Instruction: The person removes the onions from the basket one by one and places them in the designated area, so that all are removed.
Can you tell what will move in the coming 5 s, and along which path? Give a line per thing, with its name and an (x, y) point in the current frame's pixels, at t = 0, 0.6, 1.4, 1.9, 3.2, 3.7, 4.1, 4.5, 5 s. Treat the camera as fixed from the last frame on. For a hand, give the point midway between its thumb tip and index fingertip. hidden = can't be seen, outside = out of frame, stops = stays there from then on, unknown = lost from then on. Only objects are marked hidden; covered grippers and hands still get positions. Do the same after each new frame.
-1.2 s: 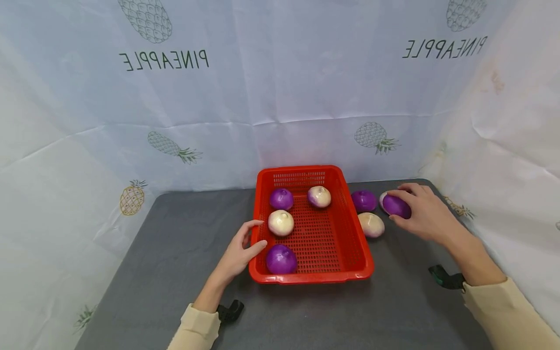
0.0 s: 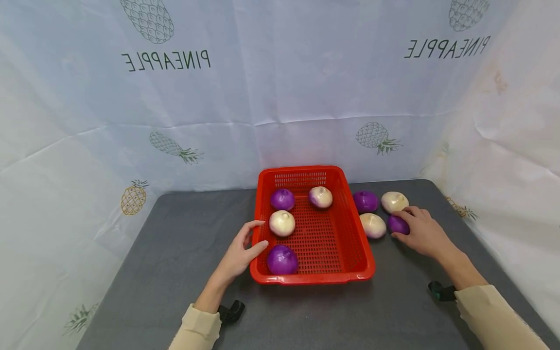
left hand: (264, 235) (265, 235) (265, 235) (265, 235) (263, 233) (273, 239) (284, 251) (291, 259) (294, 256)
right hand: (395, 227) (397, 223) (369, 221) (357, 230) (350, 232) stops

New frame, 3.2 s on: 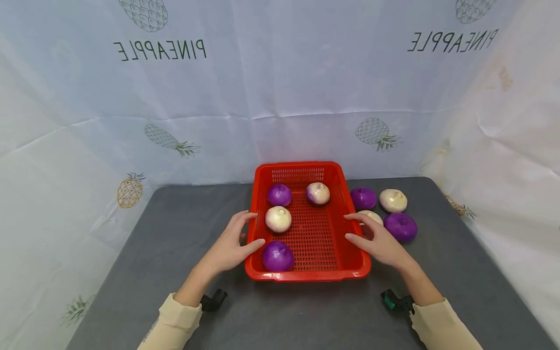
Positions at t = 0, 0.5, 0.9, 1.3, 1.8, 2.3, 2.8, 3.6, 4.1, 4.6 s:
purple onion: (278, 257) (278, 257) (278, 257) (278, 257) (279, 254) (281, 251) (283, 240) (266, 210) (242, 196) (220, 193)
left hand: (259, 230) (269, 237) (280, 249) (288, 257) (291, 253) (291, 255) (293, 247) (271, 217) (246, 199) (225, 196)

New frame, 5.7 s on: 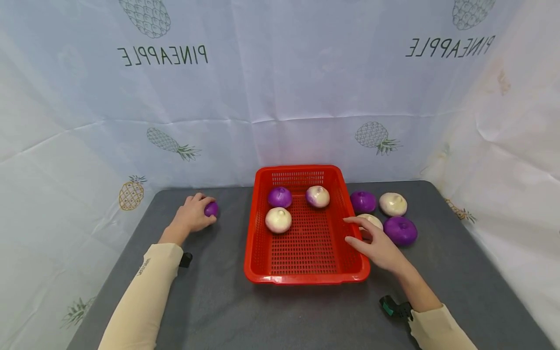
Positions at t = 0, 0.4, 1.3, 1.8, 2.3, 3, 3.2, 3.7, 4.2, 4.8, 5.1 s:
white onion: (278, 220) (278, 220) (278, 220) (278, 220) (278, 220) (278, 220) (278, 220) (280, 220) (282, 217) (279, 211) (271, 204)
left hand: (211, 209) (211, 208) (229, 194) (252, 193) (272, 203) (290, 220) (290, 222) (288, 225) (289, 224) (283, 218) (275, 210)

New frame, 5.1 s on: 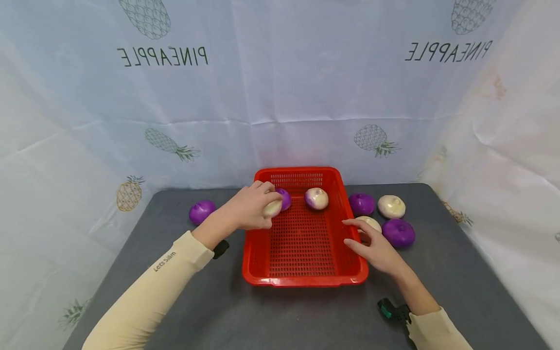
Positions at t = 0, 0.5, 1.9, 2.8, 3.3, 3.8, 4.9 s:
white onion: (270, 206) (251, 195) (233, 207) stops
left hand: (274, 212) (255, 200) (239, 211) (239, 203) (250, 192) (268, 182) (316, 176)

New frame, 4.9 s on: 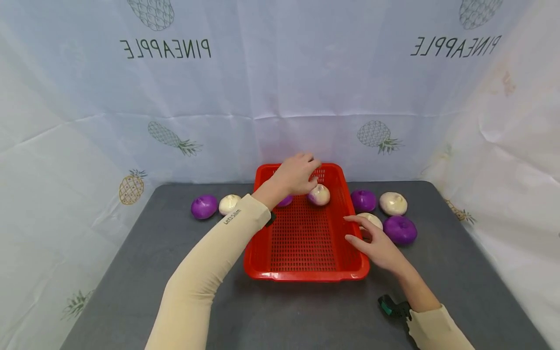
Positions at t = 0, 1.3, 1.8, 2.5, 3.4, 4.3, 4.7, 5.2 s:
white onion with purple patch: (318, 195) (319, 195) (318, 193) (311, 190) (284, 198) (229, 201) (211, 211) (200, 221)
left hand: (319, 173) (329, 193) (328, 194) (319, 193) (287, 204) (229, 205) (211, 214) (199, 224)

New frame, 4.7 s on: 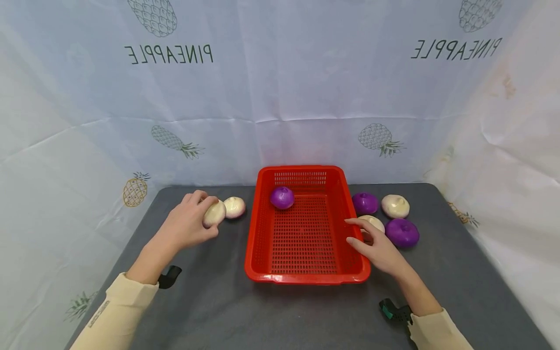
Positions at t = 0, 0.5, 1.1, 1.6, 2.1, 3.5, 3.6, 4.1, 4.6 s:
white onion with purple patch: (213, 213) (202, 223) (198, 229) (199, 231) stops
left hand: (213, 216) (201, 226) (199, 232) (201, 234) (202, 223) (272, 177) (276, 175) (292, 177) (297, 191)

